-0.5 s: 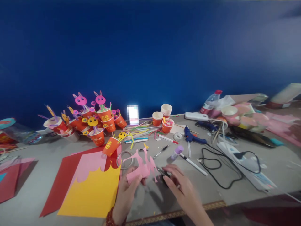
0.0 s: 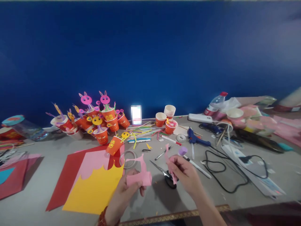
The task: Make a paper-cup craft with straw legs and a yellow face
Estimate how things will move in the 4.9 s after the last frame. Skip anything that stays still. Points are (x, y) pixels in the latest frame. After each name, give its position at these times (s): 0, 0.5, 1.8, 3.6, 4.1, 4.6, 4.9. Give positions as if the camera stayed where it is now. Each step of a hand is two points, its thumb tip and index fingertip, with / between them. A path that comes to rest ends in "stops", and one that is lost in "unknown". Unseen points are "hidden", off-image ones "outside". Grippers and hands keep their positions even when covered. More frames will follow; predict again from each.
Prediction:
pink paper piece: (139, 180) (145, 185) (142, 176) hidden (142, 175) stops
jagged pink paper scrap: (170, 164) (157, 173) (174, 121) (172, 121) (171, 121) (171, 122) (171, 123)
left hand: (142, 179)/(142, 186) (149, 186)/(147, 189) (147, 172)/(146, 182) unknown
right hand: (167, 161)/(170, 170) (150, 173)/(154, 179) (174, 121)/(175, 120) (173, 120)/(170, 117) (177, 122)/(172, 119) unknown

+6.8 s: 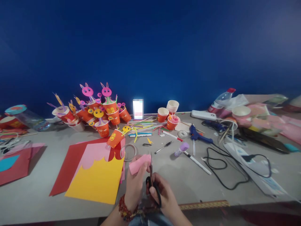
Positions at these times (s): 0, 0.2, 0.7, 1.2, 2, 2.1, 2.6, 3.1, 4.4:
black-handled scissors: (151, 180) (152, 179) (152, 180) (153, 183) (154, 184) stops
left hand: (146, 161)/(148, 165) (146, 161)/(147, 166) (146, 162)/(146, 168) (144, 163)/(144, 171) (142, 162)/(144, 169) (142, 162)/(144, 170) (144, 166)/(145, 174) (143, 166)/(143, 171) (145, 168)/(142, 177)
right hand: (151, 188)/(151, 189) (151, 186)/(151, 188) (152, 188)/(156, 191) (152, 193)/(159, 194) (153, 197)/(160, 196) (154, 197)/(160, 196) (155, 196)/(160, 197) (155, 199)/(162, 197) (157, 201)/(163, 195)

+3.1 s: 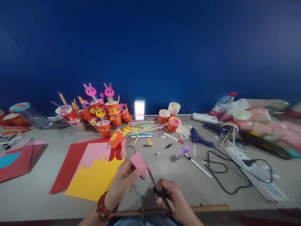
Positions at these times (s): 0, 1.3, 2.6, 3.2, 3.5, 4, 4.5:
pink paper piece: (139, 163) (147, 163) (151, 166) (151, 171) (152, 173) stops
left hand: (144, 166)/(144, 172) (147, 169)/(143, 178) (143, 168)/(140, 177) (143, 168)/(139, 176) (143, 168)/(139, 177) (143, 166)/(140, 174) (143, 164)/(140, 172)

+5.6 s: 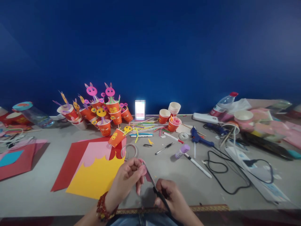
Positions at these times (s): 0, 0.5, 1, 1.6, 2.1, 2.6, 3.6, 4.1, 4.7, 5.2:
pink paper piece: (148, 176) (148, 175) (146, 173) (146, 171) (146, 171) (145, 163) (146, 163) (150, 168) stops
black-handled scissors: (155, 187) (155, 186) (154, 185) (154, 184) (154, 184) (154, 185) (155, 185) (160, 169) (162, 166) (160, 165)
left hand: (146, 165)/(141, 172) (145, 165)/(140, 172) (145, 164)/(140, 171) (144, 161)/(140, 167) (143, 161)/(139, 167) (145, 163)/(140, 169) (144, 163)/(140, 169) (148, 169)/(144, 174) (150, 172)/(149, 177) (148, 167)/(147, 172)
right hand: (155, 201)/(163, 197) (155, 200)/(163, 197) (154, 199)/(163, 197) (152, 194)/(162, 194) (152, 195)/(163, 194) (154, 196)/(162, 194) (153, 196)/(163, 194) (151, 182)/(154, 175) (150, 171)/(156, 168) (147, 171)/(154, 169)

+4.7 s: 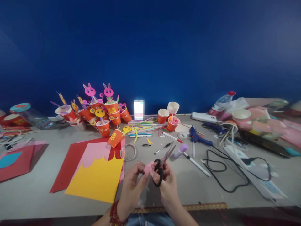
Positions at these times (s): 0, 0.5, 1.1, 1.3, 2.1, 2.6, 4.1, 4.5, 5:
black-handled scissors: (160, 165) (159, 165) (155, 183) (155, 183) (155, 184) (155, 184) (171, 174) stops
small pink paper circle: (146, 170) (146, 170) (144, 169) (144, 170) (144, 170) (144, 170) (142, 168) (142, 171) (142, 180)
left hand: (149, 172)/(148, 176) (147, 167)/(146, 172) (145, 167)/(140, 171) (145, 167)/(141, 171) (144, 168)/(141, 171) (145, 168)/(140, 171) (144, 165)/(141, 169) (144, 168)/(141, 169) (141, 181)/(143, 183)
right hand: (148, 170)/(155, 167) (146, 170)/(153, 169) (157, 194)/(161, 192) (157, 195)/(161, 192) (154, 195)/(161, 192) (154, 196)/(161, 192) (176, 181)/(179, 178) (176, 180)/(176, 178) (160, 188)/(155, 190)

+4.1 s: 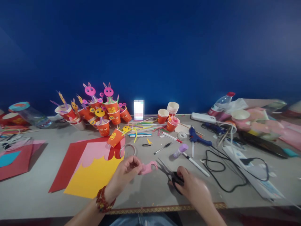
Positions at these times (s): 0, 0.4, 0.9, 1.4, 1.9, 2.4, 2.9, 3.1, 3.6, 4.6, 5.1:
small pink paper circle: (142, 168) (142, 171) (142, 181) (141, 183) (138, 178) (139, 181) (140, 179) (139, 180) (143, 182) stops
small pink paper circle: hidden hidden (153, 186) (155, 189) (152, 184) (150, 184) (149, 182) (149, 183) (149, 182) (150, 180) (150, 180)
left hand: (144, 165)/(141, 168) (144, 167)/(141, 169) (141, 181)/(143, 183) (142, 183)/(142, 184) (140, 179)/(141, 176) (139, 178)/(144, 178) (139, 177)/(144, 173) (137, 178)/(143, 177) (135, 186)/(144, 170) (138, 193)/(147, 184) (146, 199)/(156, 187)
right hand: (176, 181)/(178, 178) (175, 179)/(176, 178) (160, 188)/(155, 190) (163, 191)/(157, 194) (156, 183)/(154, 188) (156, 184)/(152, 187) (154, 185)/(151, 183) (154, 185)/(151, 184) (155, 184)/(153, 183) (155, 173)/(153, 173) (143, 137)/(144, 133)

